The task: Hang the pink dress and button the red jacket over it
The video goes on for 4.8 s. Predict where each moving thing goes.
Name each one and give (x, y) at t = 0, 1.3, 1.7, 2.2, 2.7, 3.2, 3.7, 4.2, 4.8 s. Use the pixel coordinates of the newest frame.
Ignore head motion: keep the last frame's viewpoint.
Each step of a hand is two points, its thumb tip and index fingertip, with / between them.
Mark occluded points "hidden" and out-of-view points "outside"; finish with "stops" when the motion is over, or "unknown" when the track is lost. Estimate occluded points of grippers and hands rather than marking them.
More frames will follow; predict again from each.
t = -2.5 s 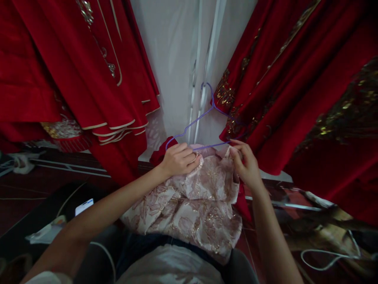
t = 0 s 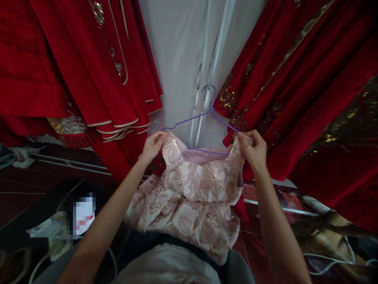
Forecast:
red jacket with gold clasps: (158, 162) (156, 167) (150, 156) (161, 144) (175, 144) (180, 143) (181, 141) (187, 138) (193, 133)
left hand: (168, 136)/(169, 139) (163, 156)/(164, 150) (159, 137)/(159, 137) (175, 117)/(172, 120) (193, 133)/(187, 132) (188, 122)/(187, 124) (193, 127)/(185, 126) (190, 125)/(182, 123) (184, 126)/(184, 124)
right hand: (240, 135)/(241, 138) (236, 135)/(238, 138) (235, 136)/(236, 139) (238, 135)/(239, 139) (240, 132)/(237, 136) (218, 134)/(221, 138) (207, 141)/(209, 137) (224, 128)/(224, 123) (272, 149)/(272, 140)

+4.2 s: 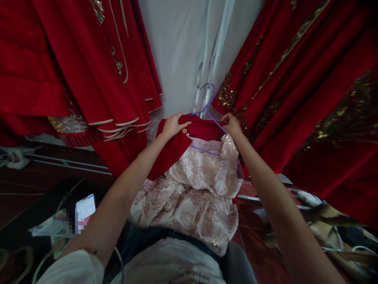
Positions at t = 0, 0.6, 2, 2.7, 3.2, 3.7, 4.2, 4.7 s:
purple clothes hanger: (206, 126) (207, 123) (207, 122) (208, 112) stops
pink brocade dress: (194, 192) (194, 191) (192, 193) (187, 200) stops
red jacket with gold clasps: (188, 136) (193, 131) (195, 136) (203, 141) (203, 137) (203, 149) stops
left hand: (191, 123)/(183, 121) (184, 124)/(184, 122) (184, 127)/(180, 125) (185, 129)/(179, 124) (176, 146)/(179, 140) (191, 151)/(192, 142) (192, 151)/(195, 148) (196, 150)/(196, 148)
right hand: (223, 126)/(223, 121) (269, 145)/(269, 137) (237, 124)/(240, 125) (208, 143)/(212, 140) (215, 147)/(216, 144) (199, 152)/(201, 143) (201, 149)/(200, 143) (202, 148)/(199, 144)

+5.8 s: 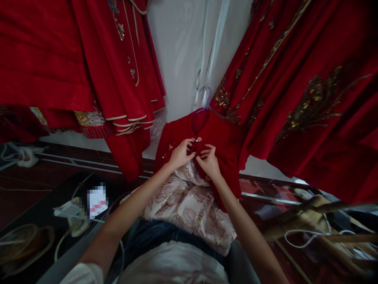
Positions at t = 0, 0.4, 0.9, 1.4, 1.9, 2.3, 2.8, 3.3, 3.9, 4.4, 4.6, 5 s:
left hand: (193, 152)/(193, 143) (171, 163)/(172, 160) (193, 162)/(193, 157) (180, 155)/(180, 153) (175, 148)/(173, 146) (182, 149)/(181, 145) (181, 146)/(180, 143) (181, 145)/(180, 143) (176, 174)/(167, 158) (172, 178)/(177, 171) (174, 178)/(176, 177) (186, 184)/(189, 183)
right hand: (199, 156)/(204, 147) (195, 161)/(202, 151) (215, 151)/(211, 154) (205, 151)/(206, 154) (201, 159)/(202, 156) (186, 144)/(190, 141) (184, 142)/(186, 141) (184, 143)/(187, 140) (195, 161)/(195, 157) (186, 169)/(186, 164) (185, 170)/(187, 166) (194, 168)/(198, 165)

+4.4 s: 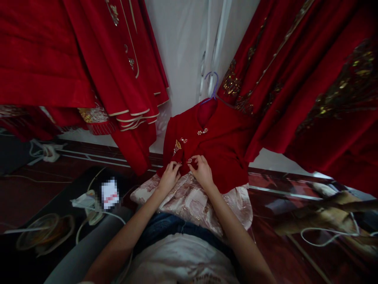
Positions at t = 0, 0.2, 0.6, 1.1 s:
left hand: (178, 173)/(183, 167) (180, 174)/(181, 173) (192, 180)/(195, 179) (191, 173)/(192, 168)
right hand: (192, 164)/(192, 160) (191, 165)/(193, 162) (200, 164)/(205, 160) (198, 169)/(198, 165)

